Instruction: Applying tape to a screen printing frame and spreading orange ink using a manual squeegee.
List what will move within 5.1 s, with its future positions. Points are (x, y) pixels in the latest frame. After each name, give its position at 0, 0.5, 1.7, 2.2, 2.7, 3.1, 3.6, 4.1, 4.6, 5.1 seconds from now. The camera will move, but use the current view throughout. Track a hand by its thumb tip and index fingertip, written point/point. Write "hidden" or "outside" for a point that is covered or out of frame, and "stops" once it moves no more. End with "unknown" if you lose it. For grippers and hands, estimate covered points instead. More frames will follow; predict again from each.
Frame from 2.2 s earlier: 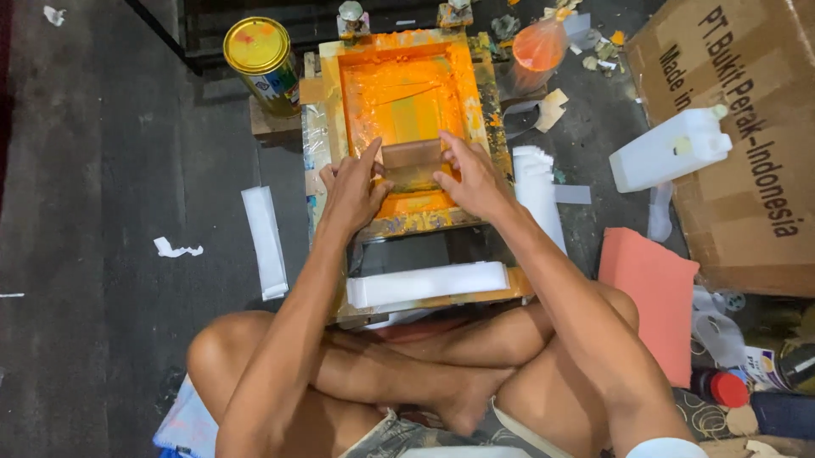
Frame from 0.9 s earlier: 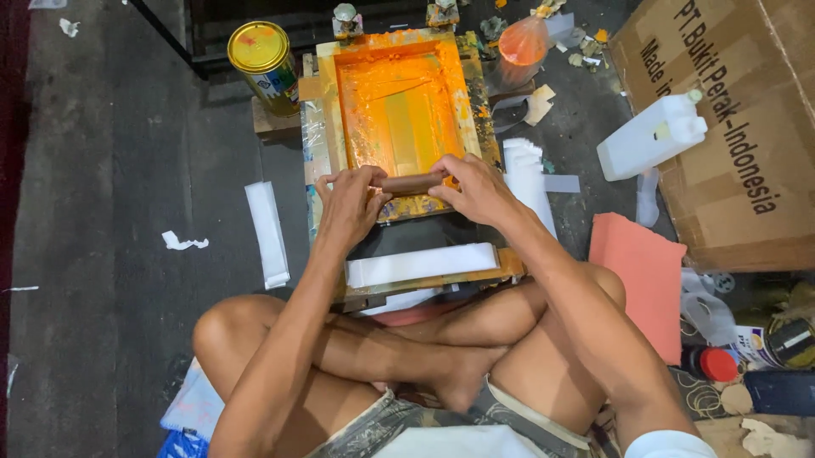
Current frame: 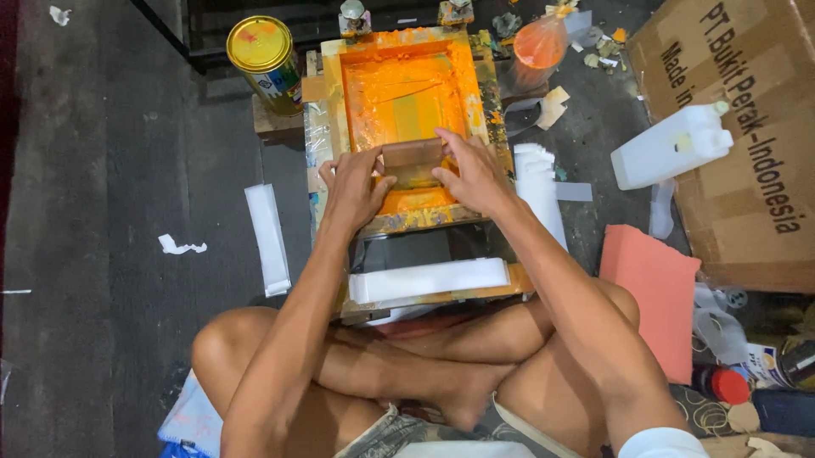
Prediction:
brown wooden squeegee: (411, 160) (409, 115) (416, 190) (414, 174) (409, 121) (410, 141) (419, 201) (419, 193) (414, 175) (410, 118)
left hand: (394, 183)/(384, 151) (386, 124)/(385, 109) (397, 204)/(386, 188) (393, 194)/(383, 170) (383, 137)/(380, 118) (379, 154)/(382, 135) (385, 208)/(387, 187) (393, 207)/(384, 181) (392, 197)/(379, 163) (388, 136)/(382, 117)
right hand: (436, 173)/(436, 132) (432, 123)/(432, 103) (440, 193)/(439, 169) (439, 190)/(437, 150) (434, 130)/(434, 107) (435, 148)/(434, 130) (444, 209)/(444, 184) (445, 202)/(443, 172) (439, 189)/(441, 144) (434, 131)/(436, 82)

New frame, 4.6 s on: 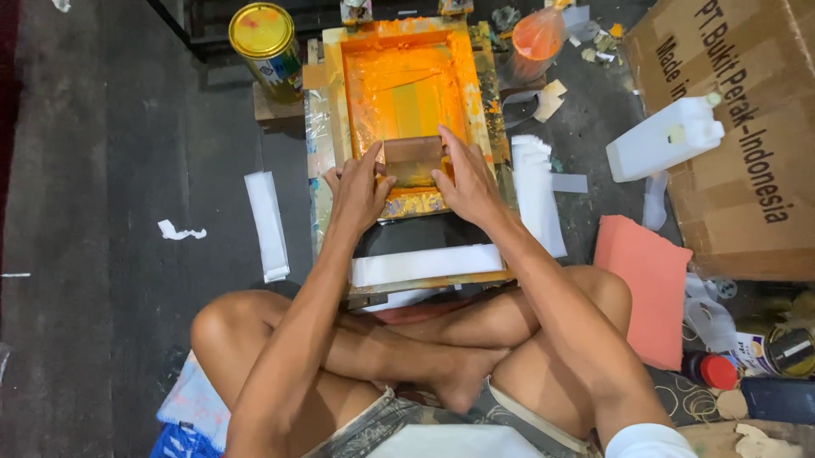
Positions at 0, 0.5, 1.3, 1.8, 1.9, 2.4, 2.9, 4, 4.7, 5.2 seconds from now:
brown wooden squeegee: (413, 158) (408, 101) (419, 176) (418, 175) (417, 173) (412, 137) (406, 102) (415, 177) (483, 145) (478, 145)
left hand: (391, 180)/(379, 146) (387, 119)/(381, 100) (388, 187)/(396, 167) (395, 190)/(390, 166) (394, 193)/(388, 163) (388, 156)/(379, 124) (383, 115)/(382, 98) (390, 190)/(390, 164) (383, 181)/(351, 152) (372, 222)/(340, 165)
right hand: (436, 170)/(439, 126) (433, 115)/(435, 65) (439, 178)/(431, 170) (438, 183)/(437, 149) (439, 183)/(437, 145) (433, 150)/(439, 105) (432, 107)/(430, 92) (436, 183)/(430, 164) (483, 160)/(495, 162) (487, 179)/(503, 199)

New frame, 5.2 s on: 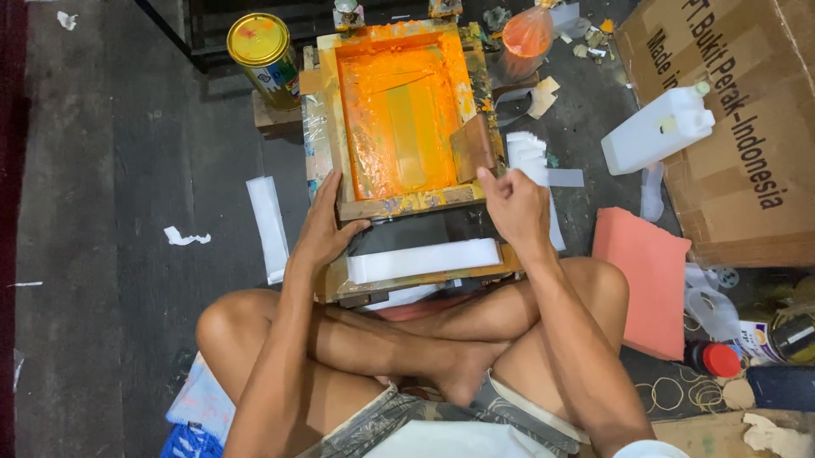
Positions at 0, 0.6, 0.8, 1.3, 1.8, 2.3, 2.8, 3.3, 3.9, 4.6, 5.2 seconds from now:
wooden printing screen with orange ink: (401, 118) (399, 84) (402, 83) (398, 88) (402, 119) stops
translucent plastic strip: hidden (411, 177) (412, 176) (389, 197) (419, 202) (297, 175) (235, 181) (275, 211) (276, 218) hidden hidden
left hand: (371, 223)/(339, 168) (338, 148)/(292, 105) (340, 144)/(293, 103) (344, 152)/(300, 109) (357, 225)/(329, 172) (315, 190)/(329, 197) (258, 213)/(259, 217) (266, 245)/(268, 248) (266, 255)/(264, 264) (389, 235)/(401, 234) (420, 253)/(421, 245)
right hand: (481, 176)/(499, 196) (430, 231)/(421, 220) (423, 231)/(422, 221) (435, 233)/(430, 229) (499, 190)/(486, 180) (325, 212)/(314, 204) (271, 232)/(270, 222) (290, 246)/(286, 245) (301, 248)/(300, 248) (415, 230)/(401, 217) (458, 254)/(453, 235)

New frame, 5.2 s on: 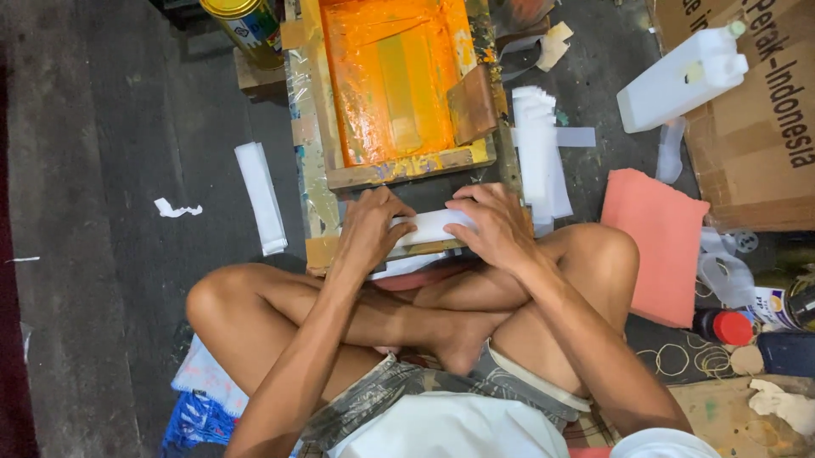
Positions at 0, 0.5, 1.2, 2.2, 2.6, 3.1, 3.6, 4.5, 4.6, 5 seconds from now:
translucent plastic strip: (430, 225) (429, 215) (426, 203) (428, 204) (438, 202) (384, 205) (418, 225) (414, 233) (413, 221) (443, 213)
left hand: (412, 226)/(413, 218) (406, 223)/(408, 203) (367, 210)/(373, 208) (361, 227)/(367, 227) (394, 199)/(405, 198) (315, 153)/(337, 180) (361, 204)/(347, 172) (372, 251)/(375, 205) (397, 255)/(387, 185) (394, 236)/(403, 229)
right hand: (452, 227)/(447, 207) (462, 214)/(454, 206) (502, 187)/(495, 177) (480, 186)/(479, 198) (444, 182)/(438, 199) (420, 248)/(421, 260) (474, 212)/(471, 204) (478, 211)/(476, 178) (469, 221)/(466, 181) (508, 196)/(515, 165)

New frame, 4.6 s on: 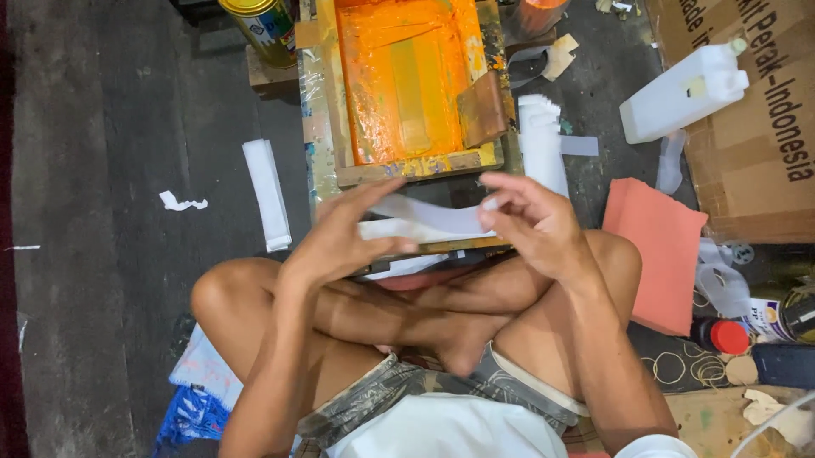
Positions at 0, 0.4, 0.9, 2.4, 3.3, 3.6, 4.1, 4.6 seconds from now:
wooden printing screen with orange ink: (409, 80) (409, 80) (409, 80) (413, 45) (408, 10) (409, 12) (410, 22) (414, 60)
translucent plastic strip: (430, 216) (460, 210) (469, 202) (427, 163) (413, 120) (412, 120) (416, 122) (423, 165)
left hand: (414, 250)/(405, 179) (411, 230)/(419, 225) (399, 221)/(407, 216) (338, 140)/(321, 129) (311, 89)/(305, 79) (313, 90)/(306, 81) (318, 101)/(306, 88) (346, 168)/(338, 151)
right hand: (486, 219)/(485, 178) (526, 196)/(534, 165) (464, 224)/(459, 182) (444, 209)/(439, 173) (413, 202)/(425, 182) (413, 203)/(424, 182) (423, 204)/(427, 184) (437, 206)/(434, 191)

